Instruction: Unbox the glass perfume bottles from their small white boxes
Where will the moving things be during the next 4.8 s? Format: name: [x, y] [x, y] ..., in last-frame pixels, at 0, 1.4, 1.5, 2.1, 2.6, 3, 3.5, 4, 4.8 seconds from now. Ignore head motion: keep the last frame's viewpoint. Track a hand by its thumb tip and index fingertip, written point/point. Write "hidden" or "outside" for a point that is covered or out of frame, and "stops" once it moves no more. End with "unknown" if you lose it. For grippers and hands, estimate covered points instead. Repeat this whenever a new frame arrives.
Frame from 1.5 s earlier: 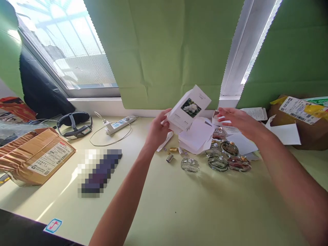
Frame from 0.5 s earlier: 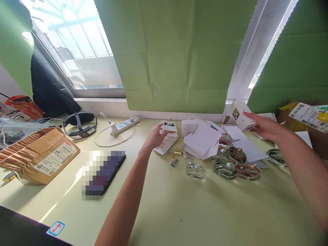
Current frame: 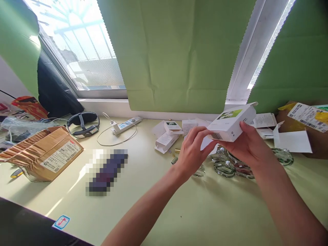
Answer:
white box with light green photo: [231, 123] [174, 126] [175, 125] [175, 122] stops
white box with dark green photo: hidden [235, 127] [243, 115] [218, 125] [225, 120] [250, 114] [241, 134] stops
left hand: [219, 143]/[216, 134] [171, 130]/[172, 127] [174, 126]/[176, 124] [212, 141]/[213, 131] [209, 139]/[204, 140] [199, 152]/[201, 137] [192, 146]/[194, 147] [183, 135]/[186, 130] [173, 145]/[173, 141]
right hand: [238, 120]/[235, 114] [234, 119]/[236, 118] [241, 115]/[240, 114] [226, 125]/[223, 120] [224, 122]/[227, 118] [249, 114]/[256, 112] unknown

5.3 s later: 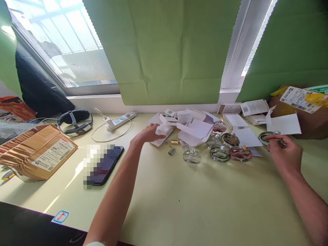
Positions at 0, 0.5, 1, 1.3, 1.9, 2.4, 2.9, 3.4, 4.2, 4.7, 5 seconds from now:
white box with orange flower photo: [162, 133] [161, 124] [188, 137] [191, 140] [191, 127] [189, 126] [194, 118] [201, 111] [204, 108] stops
left hand: [166, 136]/[161, 126] [160, 133]/[157, 117] [179, 134]/[185, 125] [184, 128]/[191, 130] [184, 117]/[181, 112] [185, 113]/[181, 111] [195, 124]/[176, 92] [204, 139]/[205, 112] [205, 135]/[206, 113] [205, 133]/[207, 113] [204, 134]/[209, 115]
right hand: [270, 145]/[266, 139] [271, 143]/[269, 137] [218, 145]/[211, 116] [212, 142]/[202, 124] [216, 143]/[205, 117] [213, 146]/[201, 127] [214, 132]/[206, 115] [218, 127]/[211, 108] [219, 130]/[213, 112] stops

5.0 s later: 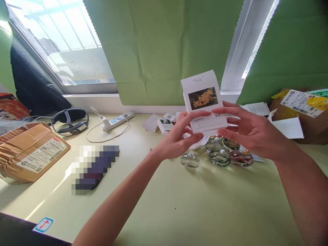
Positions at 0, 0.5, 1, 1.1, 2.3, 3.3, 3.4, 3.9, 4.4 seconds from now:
left hand: [203, 136]/[209, 116] [208, 143]/[210, 114] [209, 144]/[210, 117] [209, 145]/[211, 118] [205, 137]/[209, 114] [206, 136]/[210, 115] [206, 137]/[211, 115] [208, 141]/[210, 113] [208, 140]/[212, 111]
right hand: [220, 132]/[214, 111] [222, 130]/[215, 111] [222, 130]/[214, 113] [222, 131]/[216, 114] [223, 127]/[216, 112] [222, 132]/[215, 116] [223, 132]/[215, 117] [221, 129]/[217, 119] [221, 131]/[215, 113]

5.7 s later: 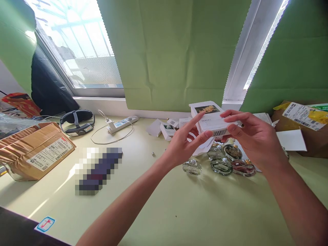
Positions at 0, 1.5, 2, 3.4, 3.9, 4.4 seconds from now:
white box with orange flower photo: [210, 119] [213, 114] [219, 129] [205, 130] [207, 136] [210, 155]
left hand: [212, 134]/[205, 113] [214, 141]/[209, 121] [220, 157]/[214, 113] [191, 116]/[202, 113] [203, 128]/[193, 104] [208, 140]/[217, 135]
right hand: [227, 126]/[226, 122] [232, 131]/[227, 128] [227, 120]/[224, 111] [227, 125]/[200, 126] [211, 150]/[207, 124] [220, 162]/[211, 137]

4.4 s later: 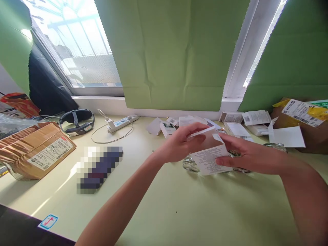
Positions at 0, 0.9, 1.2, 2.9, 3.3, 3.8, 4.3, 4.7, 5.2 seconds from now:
white box with orange flower photo: [209, 152] [201, 182] stops
plain white cardboard insert: [197, 137] [197, 137] [197, 137] [206, 129] [212, 131] [218, 131] [217, 128] [231, 128] [229, 125]
left hand: [208, 137]/[217, 132] [208, 174]/[220, 163] [208, 177]/[222, 163] [194, 124]/[191, 125] [198, 128]/[199, 122] [205, 132]/[209, 120] [204, 130]/[208, 122] [208, 138]/[211, 125] [211, 136]/[214, 132]
right hand: [219, 158]/[211, 135] [218, 144]/[215, 139] [219, 140]/[216, 138] unknown

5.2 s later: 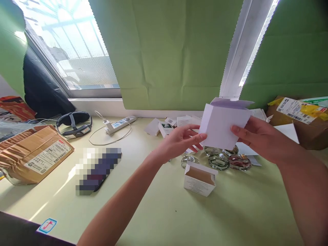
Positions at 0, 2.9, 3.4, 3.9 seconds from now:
white box with orange flower photo: [200, 180] [205, 178] [204, 172] [202, 175]
plain white cardboard insert: [224, 124] [214, 149] [198, 151] hidden
left hand: [207, 136]/[210, 132] [188, 163]/[198, 160] [191, 164]/[199, 154] [191, 170]/[198, 158]
right hand: [230, 126]/[222, 116] [225, 159]/[209, 142] [209, 160]/[201, 155] unknown

